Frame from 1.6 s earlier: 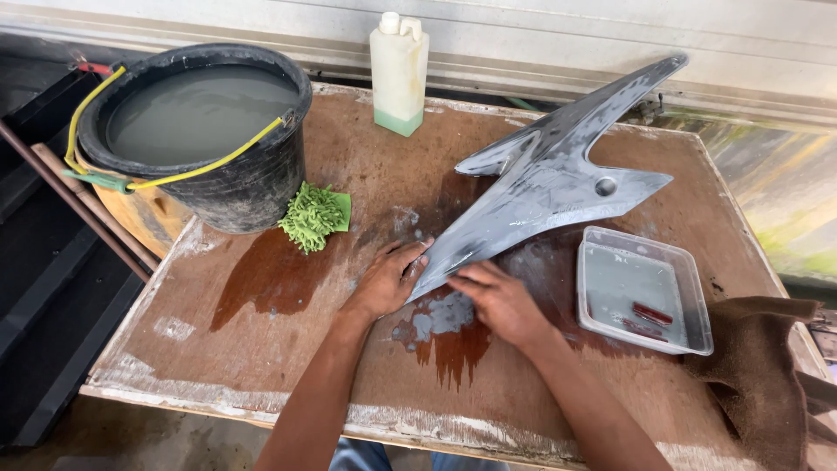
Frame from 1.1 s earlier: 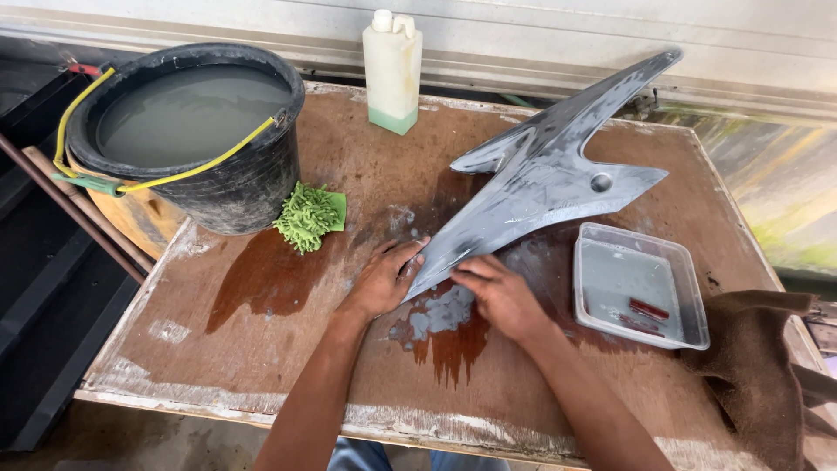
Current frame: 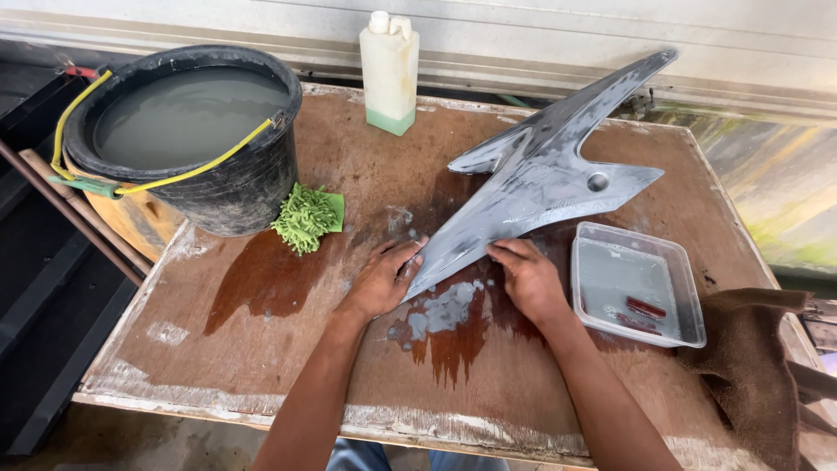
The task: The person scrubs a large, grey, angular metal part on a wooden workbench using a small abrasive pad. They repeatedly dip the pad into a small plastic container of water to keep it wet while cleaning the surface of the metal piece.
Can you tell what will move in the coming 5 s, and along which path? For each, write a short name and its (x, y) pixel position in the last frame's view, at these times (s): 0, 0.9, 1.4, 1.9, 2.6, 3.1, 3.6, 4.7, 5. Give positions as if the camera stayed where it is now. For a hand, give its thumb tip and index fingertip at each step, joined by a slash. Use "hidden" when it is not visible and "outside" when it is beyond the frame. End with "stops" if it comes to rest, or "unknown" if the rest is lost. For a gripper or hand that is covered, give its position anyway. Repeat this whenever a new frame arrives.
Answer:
small abrasive pad: hidden hidden hidden (478, 247) (477, 246) (480, 243) (467, 256) (472, 252) (447, 269)
left hand: (419, 260)/(422, 250) (430, 294)/(421, 244) (429, 291)/(422, 245) (427, 292)/(421, 245) (427, 293)/(421, 242) (429, 290)/(423, 245) (421, 269)/(421, 250) stops
right hand: (503, 261)/(488, 253) (498, 262)/(482, 251) (503, 261)/(488, 249) (490, 266)/(473, 256) (487, 268)/(473, 258) (493, 266)/(477, 248) (477, 274)/(461, 268) (488, 270)/(464, 260) (466, 288)/(443, 281)

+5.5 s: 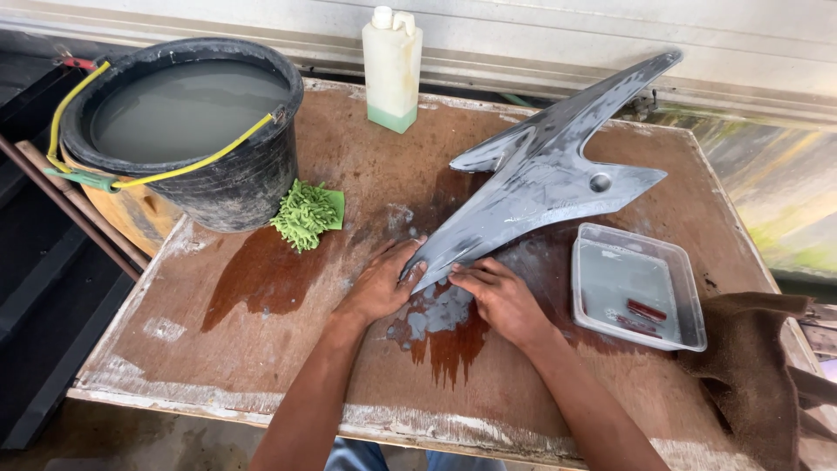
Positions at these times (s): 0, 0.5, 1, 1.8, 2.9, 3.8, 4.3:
small abrasive pad: (455, 267) (459, 266) (466, 262) (454, 272) (479, 251) (483, 246) (489, 244)
right hand: (473, 282)/(451, 280) (477, 280)/(454, 277) (484, 282)/(462, 277) (467, 285)/(446, 285) (494, 262)/(475, 259) (495, 257)/(474, 255) (502, 259)/(483, 252)

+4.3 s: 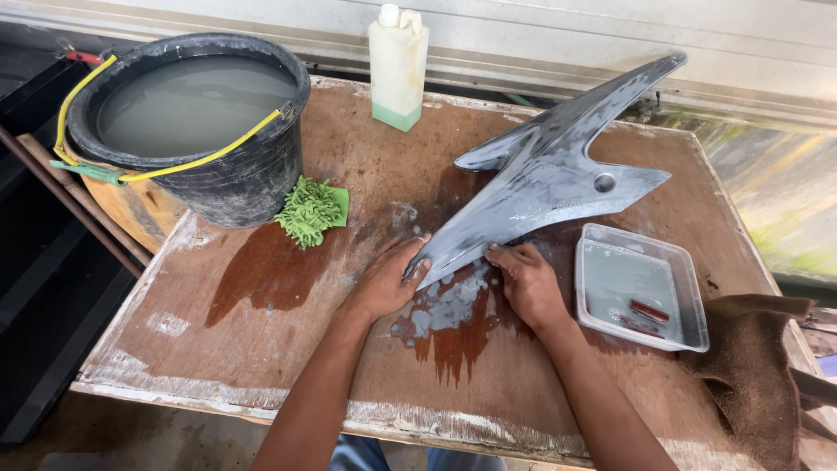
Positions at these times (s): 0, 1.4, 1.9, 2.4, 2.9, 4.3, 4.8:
left hand: (428, 264)/(427, 243) (428, 265)/(428, 243) (428, 264)/(428, 243) (428, 265)/(428, 246) (429, 291)/(426, 243) stops

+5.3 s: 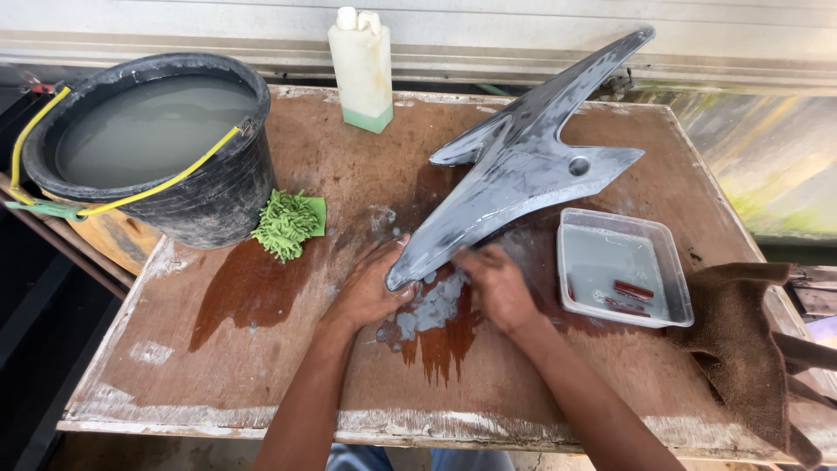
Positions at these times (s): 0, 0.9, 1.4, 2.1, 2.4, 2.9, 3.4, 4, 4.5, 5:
small abrasive pad: (459, 250) (471, 242) (457, 248) (450, 250) (437, 261) (431, 265) (439, 258) (466, 233) stops
right hand: (472, 266)/(453, 260) (483, 257)/(463, 255) (467, 268)/(449, 259) (465, 264)/(441, 257) (446, 275)/(423, 269) (447, 278)/(423, 273) (454, 274)/(431, 267) (478, 252)/(462, 237) (475, 250)/(462, 240) (453, 261)/(456, 254)

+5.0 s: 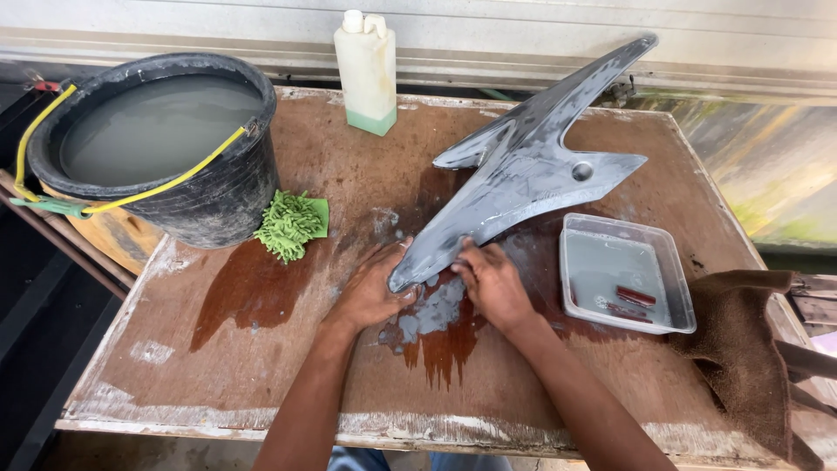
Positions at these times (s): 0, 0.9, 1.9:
small abrasive pad: (466, 241) (460, 248) (436, 270)
right hand: (457, 265)/(460, 258) (467, 270)/(453, 248) (455, 295)/(428, 277)

